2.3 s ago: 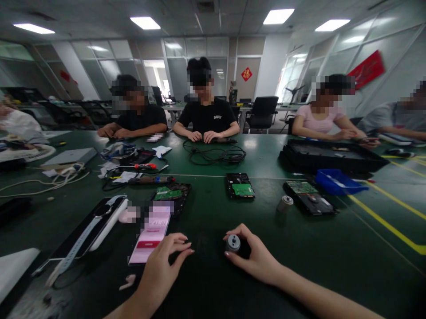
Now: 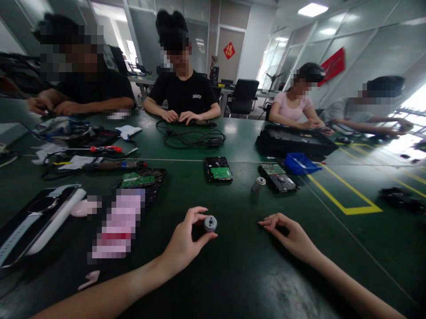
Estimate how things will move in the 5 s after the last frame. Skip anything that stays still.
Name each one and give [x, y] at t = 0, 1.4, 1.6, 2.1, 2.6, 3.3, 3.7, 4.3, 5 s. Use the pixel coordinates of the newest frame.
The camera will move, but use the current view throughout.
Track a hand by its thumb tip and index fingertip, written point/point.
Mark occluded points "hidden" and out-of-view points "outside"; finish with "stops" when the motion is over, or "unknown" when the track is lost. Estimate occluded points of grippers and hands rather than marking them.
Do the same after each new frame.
left hand: [213, 233]/[208, 210] [212, 234]/[208, 211] [205, 237]/[207, 210] [212, 220]/[212, 219] [162, 231]/[165, 224] [207, 221]/[209, 215] [209, 222]/[211, 218] [211, 230]/[211, 211] [211, 235]/[210, 213]
right hand: [267, 228]/[272, 232] [209, 228]/[221, 223] [208, 237]/[215, 216] [207, 237]/[208, 223] [206, 238]/[208, 223] [206, 238]/[208, 224] [207, 238]/[209, 224] [211, 237]/[208, 221] [210, 223]/[205, 221]

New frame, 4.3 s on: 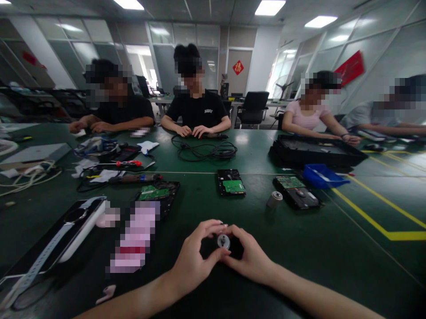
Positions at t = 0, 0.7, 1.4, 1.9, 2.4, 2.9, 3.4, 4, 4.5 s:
left hand: [224, 249]/[224, 229] [224, 254]/[223, 230] [226, 256]/[228, 234] [227, 256]/[228, 234] [227, 256]/[229, 241] [225, 255]/[228, 242] [226, 255]/[229, 239] [218, 242]/[221, 238] [206, 231]/[198, 230]
right hand: [224, 257]/[221, 239] [223, 242]/[217, 239] [270, 243]/[263, 240] [280, 264]/[273, 258] [225, 238]/[227, 243] [223, 240]/[230, 248] [223, 243]/[234, 246] [219, 258]/[220, 239] [219, 258]/[219, 239]

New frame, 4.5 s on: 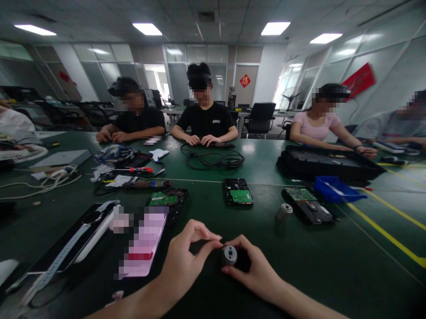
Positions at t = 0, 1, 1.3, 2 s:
left hand: [214, 240]/[207, 239] [230, 250]/[232, 246] [230, 253]/[234, 243] [231, 265]/[231, 242]
right hand: [226, 270]/[227, 250] [226, 270]/[228, 253] [227, 268]/[227, 251] [231, 255]/[225, 249]

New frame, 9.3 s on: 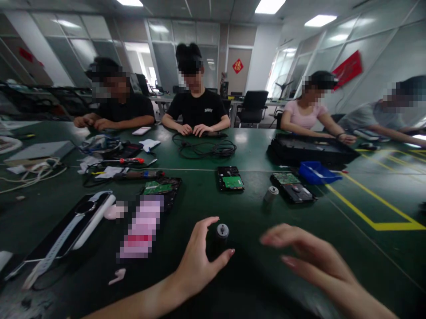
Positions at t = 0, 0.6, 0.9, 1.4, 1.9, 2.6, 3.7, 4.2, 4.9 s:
left hand: [227, 250]/[218, 222] [226, 230]/[230, 230] [214, 226]/[218, 227] [191, 245]/[196, 234] [220, 231]/[221, 226] [226, 247]/[218, 213] [224, 246]/[219, 220] [223, 244]/[217, 220] [226, 246]/[229, 229]
right hand: [262, 253]/[257, 230] [227, 248]/[223, 224] [226, 245]/[221, 226] [226, 246]/[221, 226] [228, 248]/[221, 227] [234, 244]/[232, 213] [226, 226]/[229, 220] [280, 240]/[281, 234] [229, 231]/[231, 228]

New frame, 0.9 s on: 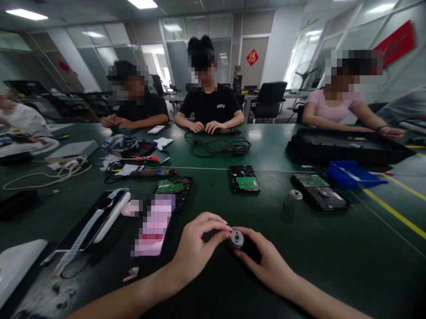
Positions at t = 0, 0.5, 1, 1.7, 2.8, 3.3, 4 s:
left hand: [227, 232]/[231, 233] [202, 248]/[207, 237] [233, 237]/[234, 232] [239, 255]/[231, 216] [238, 252]/[232, 224] [236, 250]/[230, 224] [240, 253]/[243, 235]
right hand: [239, 252]/[234, 231] [240, 254]/[234, 231] [242, 256]/[234, 232] [249, 254]/[247, 219] [240, 233]/[243, 227] [305, 253]/[306, 246] [244, 239]/[246, 235]

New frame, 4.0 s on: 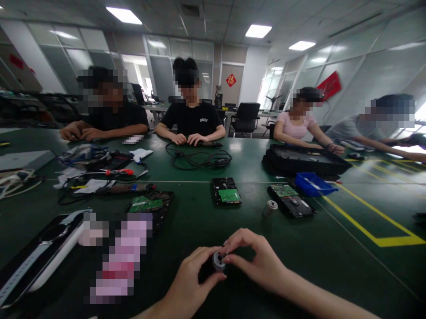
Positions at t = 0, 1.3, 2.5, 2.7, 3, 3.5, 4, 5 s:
right hand: [226, 258]/[229, 253] [239, 244]/[250, 250] [227, 258]/[238, 265] [222, 258]/[233, 265] [225, 255]/[224, 243] [231, 250]/[228, 252] [275, 264]/[270, 257] [221, 258]/[215, 256]

